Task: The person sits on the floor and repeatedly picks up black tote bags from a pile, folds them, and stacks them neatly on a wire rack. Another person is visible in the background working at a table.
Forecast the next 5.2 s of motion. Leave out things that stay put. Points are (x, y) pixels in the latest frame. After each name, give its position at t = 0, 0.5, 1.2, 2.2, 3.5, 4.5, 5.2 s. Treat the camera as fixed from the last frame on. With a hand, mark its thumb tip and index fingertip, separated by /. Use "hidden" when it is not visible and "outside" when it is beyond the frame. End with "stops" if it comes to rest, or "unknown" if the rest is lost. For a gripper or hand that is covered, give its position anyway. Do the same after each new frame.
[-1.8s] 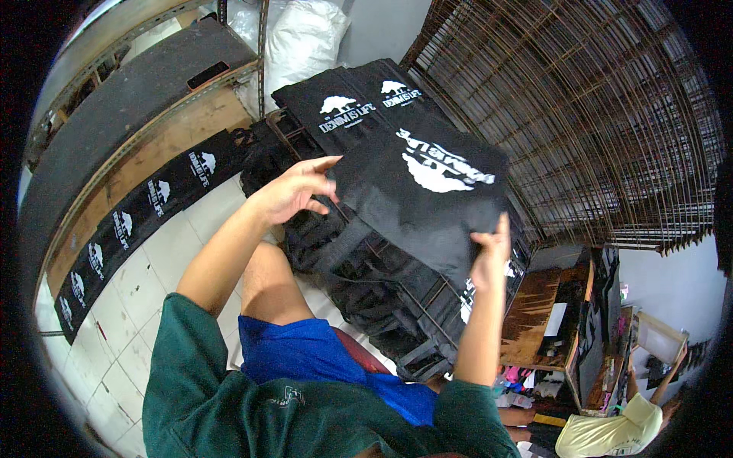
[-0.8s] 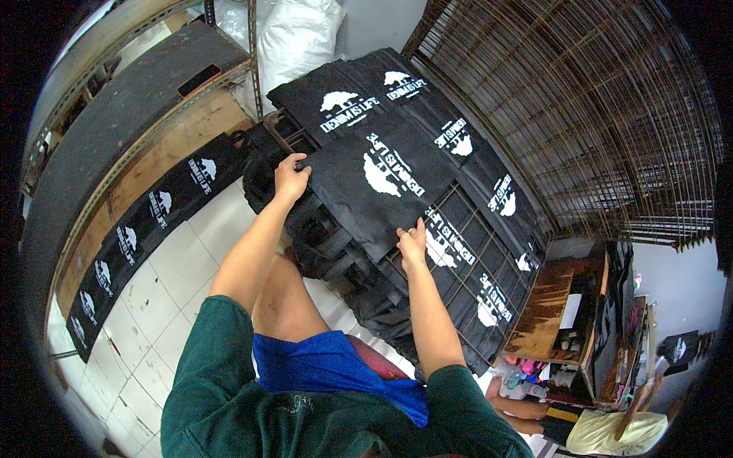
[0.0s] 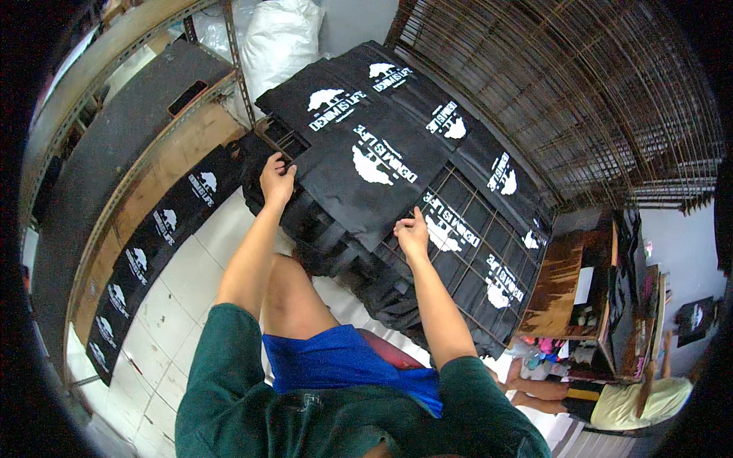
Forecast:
black printed tote bag: hidden hidden hidden hidden (591, 331) (438, 242) (436, 239)
left hand: (292, 167)/(277, 153) (406, 372)/(410, 357) (400, 361)/(387, 354) (387, 356)/(377, 351) (492, 349)/(506, 381) (385, 244)/(376, 229) (376, 242)/(369, 223)
right hand: (399, 224)/(418, 208) (446, 313)/(452, 302) (417, 352)/(418, 340) (510, 349)/(513, 336) (643, 303)/(652, 273) (464, 279)/(481, 265) (461, 275)/(480, 266)

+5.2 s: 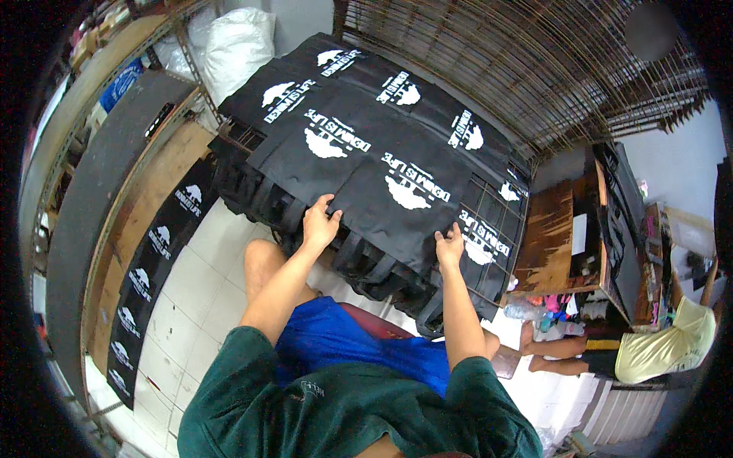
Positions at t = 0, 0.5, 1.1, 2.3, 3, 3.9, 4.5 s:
left hand: (340, 213)/(330, 196) (380, 292)/(374, 266) (394, 346)/(379, 341) stops
right hand: (437, 235)/(456, 224) (480, 271)/(496, 264) (491, 285)/(510, 282) unknown

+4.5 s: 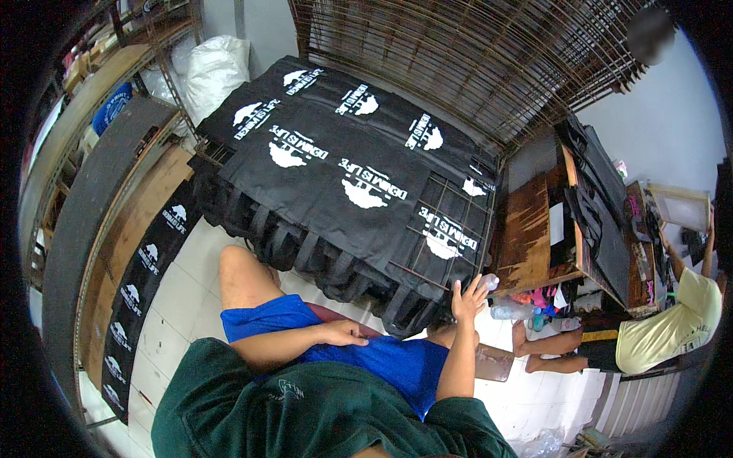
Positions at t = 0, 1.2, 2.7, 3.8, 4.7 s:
left hand: (368, 345)/(355, 341) (368, 345)/(355, 341) (367, 345)/(354, 341) (354, 340)/(343, 339) (352, 342)/(341, 340)

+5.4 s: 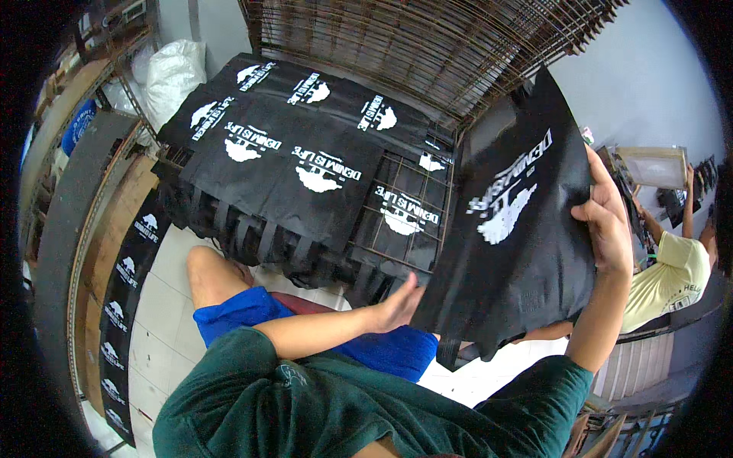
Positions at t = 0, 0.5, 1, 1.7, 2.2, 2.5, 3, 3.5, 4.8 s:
black printed tote bag: (513, 223) (468, 229) (458, 171) (425, 163) (426, 158) (431, 154) (427, 156) (425, 153) (431, 159)
left hand: (409, 269)/(445, 283) (365, 278)/(427, 265) (420, 214)/(416, 185) (403, 200)/(403, 202) (407, 198)/(400, 205) (411, 187)/(408, 198) (424, 213)/(407, 185) (425, 211)/(428, 197) (409, 223)/(414, 221)
right hand: (582, 214)/(571, 142) (535, 228)/(536, 187) (516, 172)/(526, 149) (458, 186)/(463, 176) (460, 183)/(467, 171) (435, 214)/(429, 197) (448, 164)/(449, 160) (443, 157)/(444, 152) (601, 246)/(583, 229)

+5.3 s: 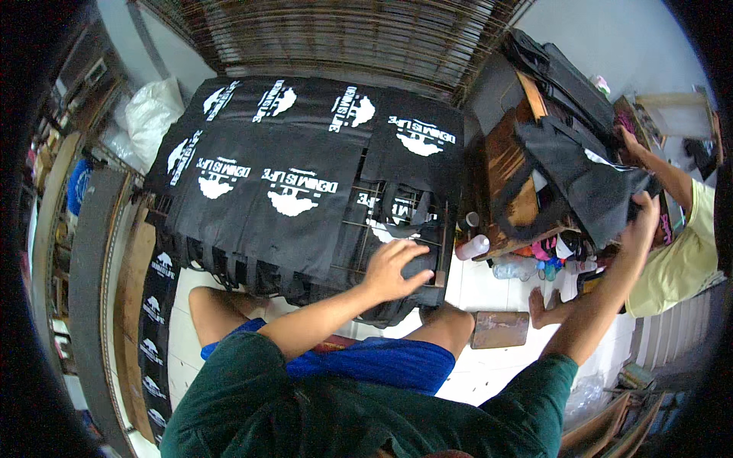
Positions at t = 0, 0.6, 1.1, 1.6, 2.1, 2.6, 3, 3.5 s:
black printed tote bag: (586, 177) (427, 216) (392, 237) stops
left hand: (424, 272)/(422, 250) (354, 266)/(392, 266) (339, 261)/(332, 238) (334, 261)/(334, 247) (332, 260)/(331, 245) (335, 261)/(335, 246) (336, 263)/(336, 248) (332, 366)/(335, 347)
right hand: (633, 190)/(636, 175) (531, 230)/(530, 136) (443, 251)/(455, 231) (444, 246)/(448, 235) (447, 250)/(449, 236) (452, 249)/(452, 236) (453, 250)/(455, 239) (471, 55)/(481, 29)

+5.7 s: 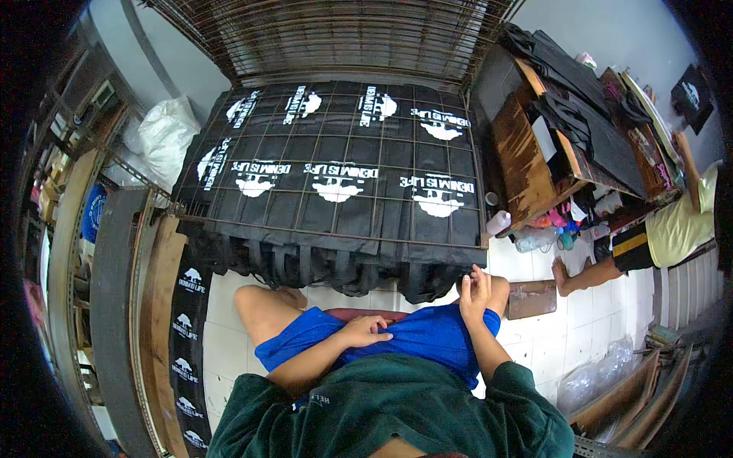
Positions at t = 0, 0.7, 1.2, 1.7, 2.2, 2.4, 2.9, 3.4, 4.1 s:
black printed tote bag: hidden hidden hidden (596, 100) (577, 95) (562, 93) (318, 154) (212, 72) (244, 105)
left hand: (391, 339)/(385, 328) (380, 329)/(373, 321) (364, 320)/(356, 313) (383, 313)/(374, 305) (580, 186)/(560, 145) (556, 79)/(537, 67) (208, 80)/(208, 70) (135, 76)/(139, 73) (259, 305)/(246, 295)
right hand: (467, 278)/(473, 266) (573, 213)/(580, 207) (648, 161)/(635, 160) (633, 126)/(622, 115) (632, 119)/(608, 98) (603, 145)/(577, 107) (462, 208)/(427, 197) (287, 70)/(294, 49) (284, 102)/(288, 93)

